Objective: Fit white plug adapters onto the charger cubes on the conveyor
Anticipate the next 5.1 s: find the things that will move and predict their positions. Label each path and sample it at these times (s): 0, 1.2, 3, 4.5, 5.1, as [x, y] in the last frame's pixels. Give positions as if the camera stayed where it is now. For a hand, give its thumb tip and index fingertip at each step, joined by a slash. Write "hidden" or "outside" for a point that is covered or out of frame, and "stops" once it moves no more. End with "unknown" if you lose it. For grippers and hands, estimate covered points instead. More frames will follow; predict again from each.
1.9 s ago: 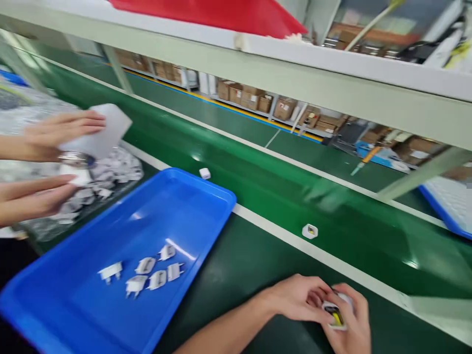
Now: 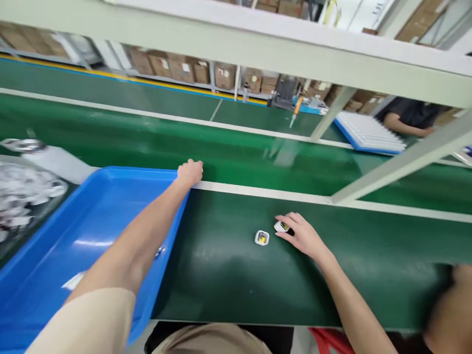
white charger cube: [155, 170] [155, 170] [155, 170] [263, 221] [279, 224]
white two-pin plug adapter: [153, 255] [153, 255] [157, 256] [271, 210] [267, 206]
left hand: [209, 169]/[206, 166] [287, 233]/[283, 226] [148, 263]/[151, 255] [263, 215]/[264, 202] [266, 216]/[267, 210]
right hand: [278, 235]/[277, 221] [290, 225]/[289, 226] [338, 226]/[336, 226] [269, 213]/[270, 207] [271, 209]/[267, 206]

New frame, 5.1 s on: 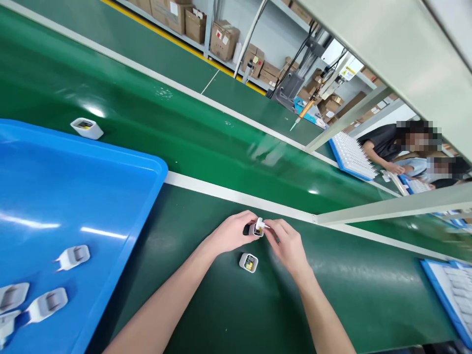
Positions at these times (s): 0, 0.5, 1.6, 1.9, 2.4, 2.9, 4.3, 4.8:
white charger cube: [256, 229] [255, 230] [265, 235] [262, 233] [264, 233] [268, 236] [342, 258] [342, 258]
white two-pin plug adapter: [260, 224] [261, 229] [271, 225] [264, 230] [262, 231] [262, 232] [351, 261] [351, 261]
left hand: [256, 234]/[258, 227] [257, 236]/[257, 230] [257, 240]/[258, 230] [259, 238]/[259, 230] [258, 238]/[258, 230] [259, 239]/[258, 232] [241, 227]/[234, 216] [205, 301]/[203, 291]
right hand: [267, 229]/[261, 224] [260, 230]/[261, 232] [267, 226]/[267, 221] [261, 234]/[265, 234] [262, 233]/[260, 232] [261, 234]/[259, 235] [313, 280]/[316, 259] outside

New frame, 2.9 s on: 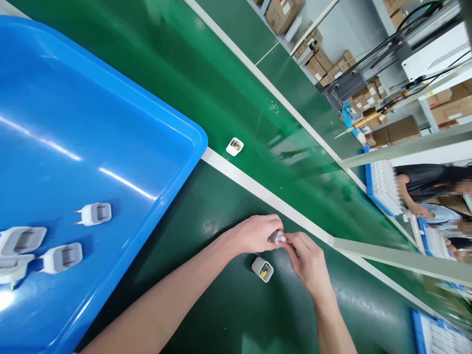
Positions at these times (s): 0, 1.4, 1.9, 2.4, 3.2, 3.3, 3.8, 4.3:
white charger cube: [275, 237] [347, 286] [347, 286] [347, 286] [347, 286] [347, 286] hidden hidden
white charger cube: [235, 147] hidden hidden hidden [230, 281] [232, 283] [232, 291] [232, 295]
white two-pin plug adapter: [282, 238] [358, 294] [358, 294] [358, 294] [358, 294] [358, 294] hidden hidden
white two-pin plug adapter: [62, 258] [62, 258] [62, 258] [163, 277] [230, 297] stops
left hand: [278, 245]/[279, 237] [263, 226]/[259, 212] [215, 293]/[212, 281] [217, 295]/[218, 275] [229, 306]/[222, 291] [228, 305]/[222, 292] [226, 303]/[224, 291] [225, 301]/[226, 290]
right hand: [285, 242]/[281, 242] [337, 315]/[336, 289] outside [140, 313]/[148, 295] [230, 310]/[226, 303] [228, 311]/[225, 306] [233, 313]/[223, 308] [231, 311]/[220, 305]

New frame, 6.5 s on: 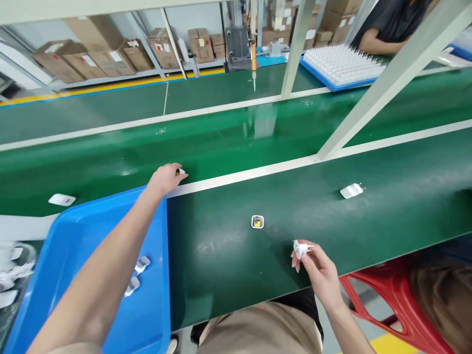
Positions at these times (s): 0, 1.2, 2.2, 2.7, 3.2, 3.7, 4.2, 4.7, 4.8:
white charger cube: [180, 172] [242, 264] [245, 260] [324, 215] [345, 191] stops
white charger cube: [62, 200] [62, 200] [62, 200] [62, 200] [62, 200] [161, 223] [239, 242] [224, 282] [223, 283]
white two-pin plug adapter: [301, 249] [241, 265] [242, 260] [333, 211] [352, 188] stops
white two-pin plug adapter: [131, 286] [131, 286] [131, 286] [131, 286] [164, 289] [289, 267] [289, 270] [253, 272] [244, 276]
left hand: [191, 166]/[185, 168] [252, 260]/[249, 262] [253, 259]/[250, 256] [150, 298]/[147, 279] [164, 293]/[156, 290] [186, 182]/[173, 176] [239, 244]/[245, 233] [241, 282]/[238, 267] [244, 279]/[241, 264]
right hand: [302, 254]/[295, 246] [252, 267]/[248, 264] [250, 264]/[247, 264] [329, 210]/[340, 212] [333, 235]/[334, 225] [290, 259]/[287, 259] [292, 266]/[287, 264] [258, 276]/[249, 265] [252, 277]/[241, 265]

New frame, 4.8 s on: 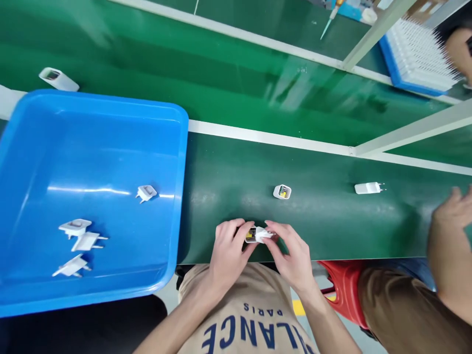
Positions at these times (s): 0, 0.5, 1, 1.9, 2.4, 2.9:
white charger cube: [251, 235] [245, 224] [248, 232] [251, 232] [319, 213] [358, 192]
white two-pin plug adapter: [263, 234] [264, 228] [257, 231] [256, 231] [331, 213] [368, 192]
left hand: [253, 236]/[254, 223] [255, 230]/[249, 210] [260, 230]/[262, 225] [258, 229]/[261, 224] [222, 220]/[222, 195] [203, 104]/[200, 107]
right hand: [269, 237]/[263, 224] [272, 234]/[263, 228] [263, 231]/[253, 228] [267, 228]/[256, 228] [332, 214]/[333, 211] [383, 218]/[390, 214]

